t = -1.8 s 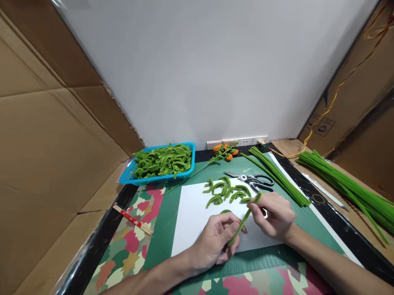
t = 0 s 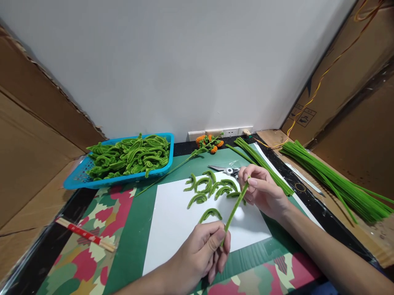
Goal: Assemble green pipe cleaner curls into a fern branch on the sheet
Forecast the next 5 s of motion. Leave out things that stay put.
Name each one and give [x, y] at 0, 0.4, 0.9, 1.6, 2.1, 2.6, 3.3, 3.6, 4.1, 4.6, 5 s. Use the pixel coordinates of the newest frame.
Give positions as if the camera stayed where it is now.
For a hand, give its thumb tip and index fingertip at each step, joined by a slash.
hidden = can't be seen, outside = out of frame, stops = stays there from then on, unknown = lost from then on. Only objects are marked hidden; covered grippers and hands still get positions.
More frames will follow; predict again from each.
left hand: [229, 226]/[227, 251] [230, 229]/[226, 255] [231, 228]/[227, 253] [230, 228]/[235, 244] [228, 225]/[232, 246] [224, 228]/[234, 262] [232, 240]/[238, 270] [235, 240]/[239, 251] [234, 240]/[236, 253] [236, 242]/[234, 262] [234, 239]/[234, 246]
right hand: [248, 182]/[248, 182] [250, 184]/[249, 183] [249, 181]/[252, 180] [245, 179]/[246, 177] [244, 181]/[245, 178] [249, 184]/[249, 181] [243, 184]/[251, 184] [243, 184]/[249, 183] [239, 183]/[240, 180] [242, 184]/[248, 184] [241, 182]/[239, 179]

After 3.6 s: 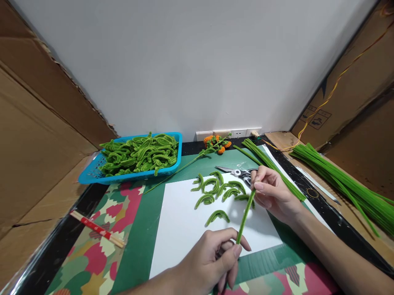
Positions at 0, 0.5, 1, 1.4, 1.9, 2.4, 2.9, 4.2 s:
black and white scissors: [242, 175] [242, 175] [242, 175] [242, 175] [245, 172] [246, 170] [249, 172] [237, 197]
green pipe cleaner: [246, 215] [245, 213] [246, 216] [245, 214] [261, 218] [265, 217] [207, 157] [211, 164]
left hand: [245, 243]/[248, 255] [244, 243]/[245, 256] [246, 245]/[243, 266] [244, 242]/[243, 248] [247, 243]/[242, 263] [240, 237]/[251, 248] [191, 182]/[196, 182] [205, 187]/[201, 172]
right hand: [255, 185]/[261, 185] [250, 184]/[251, 182] [253, 185]/[259, 186] [253, 183]/[249, 180] [253, 176]/[248, 166] [257, 175]/[251, 165] [251, 183]/[249, 164] [231, 210]/[224, 191]

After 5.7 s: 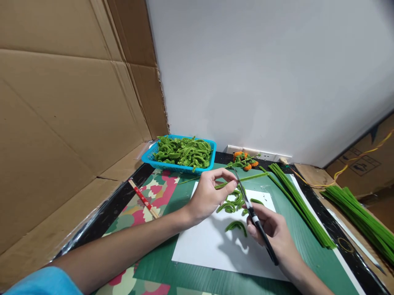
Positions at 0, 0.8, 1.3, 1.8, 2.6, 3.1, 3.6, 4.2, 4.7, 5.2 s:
black and white scissors: [254, 219] [254, 219] [255, 221] [255, 223] [247, 237] [247, 236] [251, 259] [247, 255] stops
green pipe cleaner: [244, 179] [249, 187] [251, 190] [251, 191] [234, 199] [238, 210] [228, 197] [233, 199] [232, 203] [232, 203]
left hand: [241, 182]/[237, 183] [245, 191]/[240, 193] [246, 197]/[242, 196] [249, 198]/[245, 201] [239, 183]/[236, 188] [249, 201]/[251, 209] [232, 186]/[239, 191] [236, 187]/[243, 191] [239, 189]/[243, 188] [235, 187]/[246, 191]
right hand: [244, 230]/[242, 209] [244, 230]/[243, 205] [246, 234]/[244, 207] [247, 237]/[243, 216] [249, 254]/[242, 234] [253, 255]/[246, 237] [276, 263]/[262, 239] [273, 264]/[245, 243] stops

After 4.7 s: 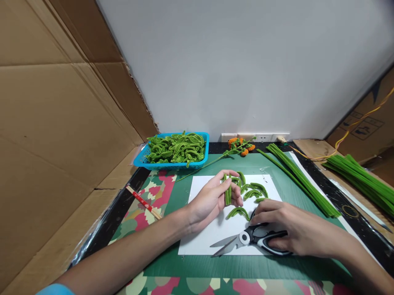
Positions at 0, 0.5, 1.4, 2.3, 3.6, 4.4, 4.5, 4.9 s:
black and white scissors: [251, 237] [251, 237] [261, 236] stops
green pipe cleaner: [228, 193] [228, 193] [232, 203] [252, 208] [255, 207] [256, 218] [256, 217] [253, 207]
left hand: [232, 178]/[237, 177] [229, 176]/[240, 178] [238, 200]/[243, 187] [252, 205]/[256, 205] [236, 219]/[239, 213] [249, 223]/[247, 243] [249, 223]/[246, 242] [248, 222]/[246, 221]
right hand: [275, 242]/[249, 229] [274, 244]/[249, 229] [264, 232]/[253, 226] [258, 207]/[257, 211] [264, 204]/[264, 206] [258, 223]/[249, 202] [257, 225]/[247, 207] [254, 212]/[251, 214]

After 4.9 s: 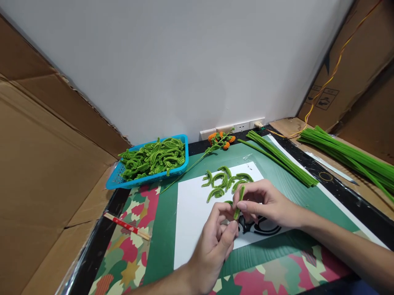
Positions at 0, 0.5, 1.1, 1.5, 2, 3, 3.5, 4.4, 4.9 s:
green pipe cleaner: [239, 203] [240, 218] [239, 224] [238, 225] [237, 225] [230, 209] [231, 209] [232, 204] [229, 203]
left hand: [236, 220]/[236, 218] [248, 238]/[229, 201] [252, 247]/[229, 203] [249, 250]/[229, 206] [248, 244]/[229, 204] [227, 217]/[228, 204] [229, 217]/[227, 208] [233, 208]/[225, 202] [229, 207]/[222, 199]
right hand: [237, 210]/[237, 212] [238, 224]/[236, 228] [238, 232]/[238, 233] [237, 231]/[238, 232] [234, 225]/[235, 229] [234, 220]/[238, 230] [233, 221]/[240, 226] [237, 219]/[239, 218] [241, 224]/[234, 202]

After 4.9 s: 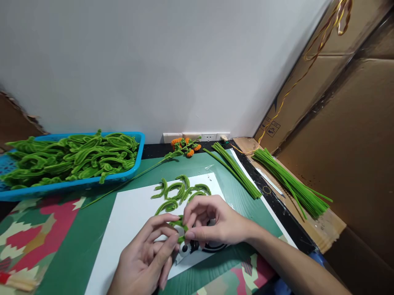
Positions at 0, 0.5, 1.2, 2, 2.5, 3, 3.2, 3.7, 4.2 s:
green pipe cleaner: [181, 226] [179, 227] [179, 226] [182, 247] [182, 245] [180, 249] [180, 250] [178, 247] [179, 245]
left hand: [179, 231]/[174, 221] [178, 232]/[175, 224] [176, 228]/[175, 220] [180, 237]/[176, 252] [179, 240]/[175, 253] [177, 243]/[173, 261] [177, 244]/[173, 263] [176, 240]/[170, 259] [177, 237]/[170, 256]
right hand: [189, 255]/[186, 225] [186, 267]/[185, 238] [183, 241]/[183, 239] [189, 248]/[190, 259] [191, 248]/[192, 261] [187, 256]/[185, 265] [190, 255]/[190, 269] [184, 255]/[180, 260] [190, 247]/[193, 263]

